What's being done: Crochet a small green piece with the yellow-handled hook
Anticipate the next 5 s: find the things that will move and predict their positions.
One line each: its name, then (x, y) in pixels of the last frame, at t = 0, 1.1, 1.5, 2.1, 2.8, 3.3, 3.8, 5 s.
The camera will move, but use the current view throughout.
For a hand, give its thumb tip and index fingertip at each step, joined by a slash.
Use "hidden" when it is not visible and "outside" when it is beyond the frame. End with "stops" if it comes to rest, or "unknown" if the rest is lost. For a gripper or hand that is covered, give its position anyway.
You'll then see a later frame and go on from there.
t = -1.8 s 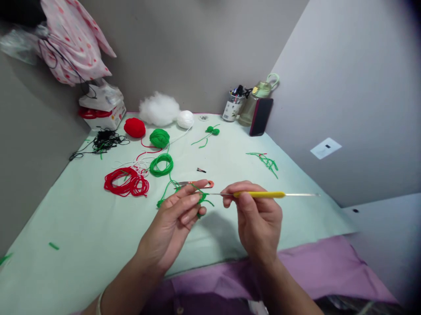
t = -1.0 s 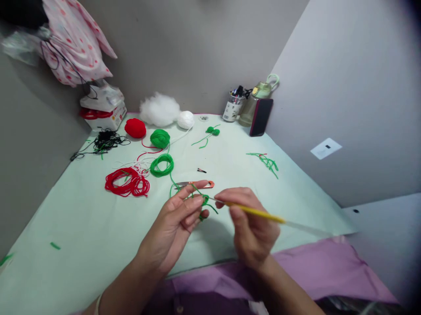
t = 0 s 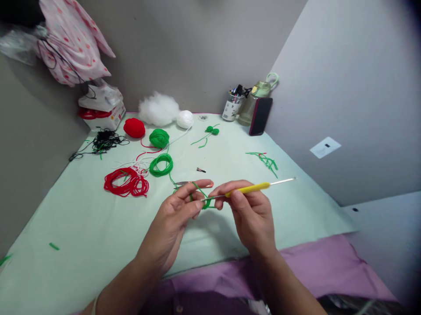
yellow-handled crochet hook: (249, 189) (257, 194) (243, 225) (250, 188) (251, 201) (254, 193) (250, 234) (252, 193)
right hand: (231, 189)/(218, 193) (239, 193)/(227, 197) (215, 207)/(204, 200) (234, 190)/(221, 194) (228, 197)/(214, 196) (235, 193)/(225, 195) (217, 214)/(204, 207) (231, 192)/(220, 193)

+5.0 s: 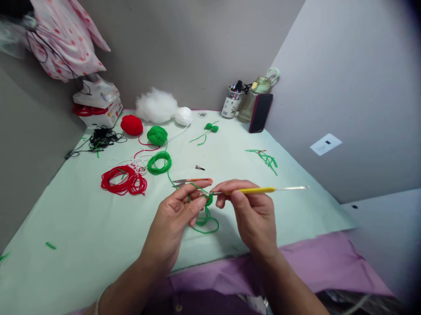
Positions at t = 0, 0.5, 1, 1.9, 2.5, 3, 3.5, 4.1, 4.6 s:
yellow-handled crochet hook: (253, 191) (251, 221) (233, 236) (255, 190) (258, 227) (258, 227) (235, 250) (252, 196) (251, 193)
left hand: (210, 195)/(211, 185) (213, 195)/(215, 182) (216, 194)/(212, 181) (212, 197)/(208, 183) (208, 200)/(207, 186) (207, 198)/(207, 194) (213, 195)/(212, 179) (213, 202)/(211, 183) (212, 199)/(210, 184)
right hand: (231, 189)/(218, 191) (223, 206)/(211, 201) (215, 207)/(202, 201) (239, 191)/(226, 192) (226, 216)/(211, 211) (226, 213)/(212, 209) (214, 216)/(203, 210) (234, 197)/(223, 199) (234, 194)/(222, 195)

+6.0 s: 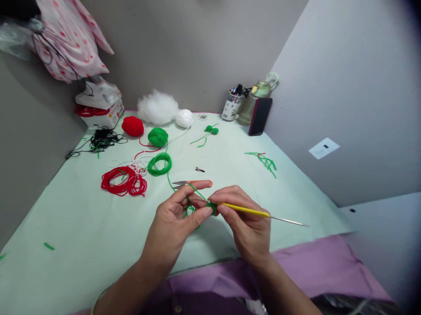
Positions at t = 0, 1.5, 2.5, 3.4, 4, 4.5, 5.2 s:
yellow-handled crochet hook: (245, 210) (242, 202) (260, 197) (261, 205) (246, 233) (249, 209) (249, 195)
right hand: (217, 204)/(211, 201) (221, 197)/(214, 198) (243, 191)/(232, 195) (238, 200)/(227, 202) (220, 213)/(208, 205) (220, 206)/(209, 202) (231, 193)/(222, 196)

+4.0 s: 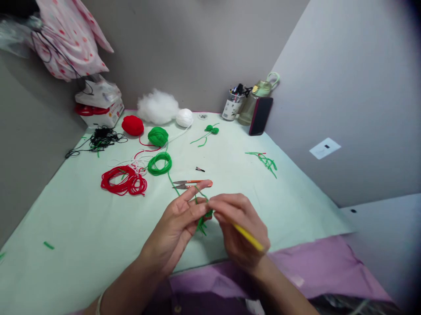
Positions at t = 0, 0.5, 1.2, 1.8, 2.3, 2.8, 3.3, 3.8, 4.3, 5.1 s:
yellow-handled crochet hook: (245, 234) (249, 210) (249, 195) (263, 220) (252, 264) (228, 260) (249, 217) (247, 209) (248, 191) (248, 198)
small green crochet piece: (208, 214) (209, 209) (209, 208) (205, 206) (204, 202) (211, 208) (206, 203) (205, 203) (201, 205) (204, 206)
left hand: (210, 198)/(209, 181) (214, 201)/(207, 181) (214, 206)/(210, 185) (208, 203)/(207, 187) (204, 197)/(205, 196) (216, 206)/(211, 182) (213, 201)/(207, 182) (213, 202)/(211, 186) (209, 203)/(210, 185) (206, 202)/(204, 183)
right hand: (219, 213)/(207, 205) (219, 206)/(208, 202) (231, 194)/(222, 196) (231, 212)/(217, 211) (216, 224)/(204, 219) (206, 221)/(197, 216) (217, 210)/(206, 204) (222, 203)/(211, 203) (236, 190)/(227, 195) (228, 197)/(218, 200)

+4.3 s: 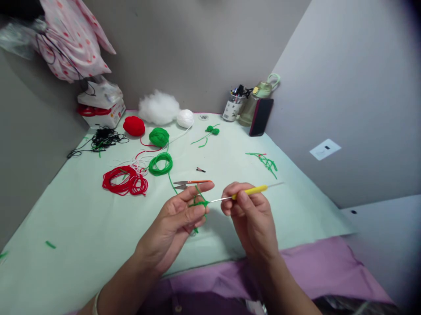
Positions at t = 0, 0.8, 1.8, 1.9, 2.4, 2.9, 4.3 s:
yellow-handled crochet hook: (251, 191) (251, 197) (225, 255) (257, 223) (256, 200) (225, 247) (245, 200)
left hand: (212, 202)/(213, 185) (209, 201)/(206, 183) (210, 203)/(204, 180) (206, 197)/(207, 184) (202, 199)/(201, 184) (211, 199)/(209, 180) (213, 203)/(211, 187)
right hand: (238, 189)/(230, 194) (231, 197)/(221, 199) (208, 221)/(194, 216) (222, 212)/(210, 204) (236, 199)/(224, 201) (209, 217)/(201, 207) (227, 201)/(220, 201)

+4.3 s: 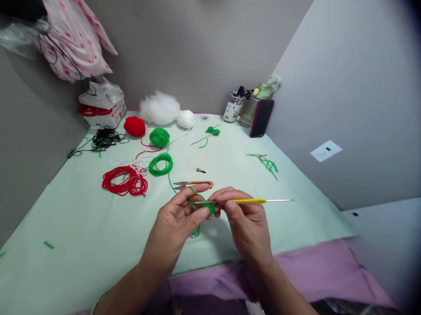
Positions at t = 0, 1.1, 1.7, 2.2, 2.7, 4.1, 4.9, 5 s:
yellow-handled crochet hook: (245, 201) (262, 230) (260, 228) (233, 250) (252, 203) (256, 197) (267, 210) (254, 207)
right hand: (227, 202)/(219, 202) (228, 220)/(213, 216) (226, 217)/(217, 209) (214, 218)/(202, 210) (229, 200)/(220, 202) (241, 197)/(229, 202) (234, 206)/(222, 203) (235, 202)/(220, 204)

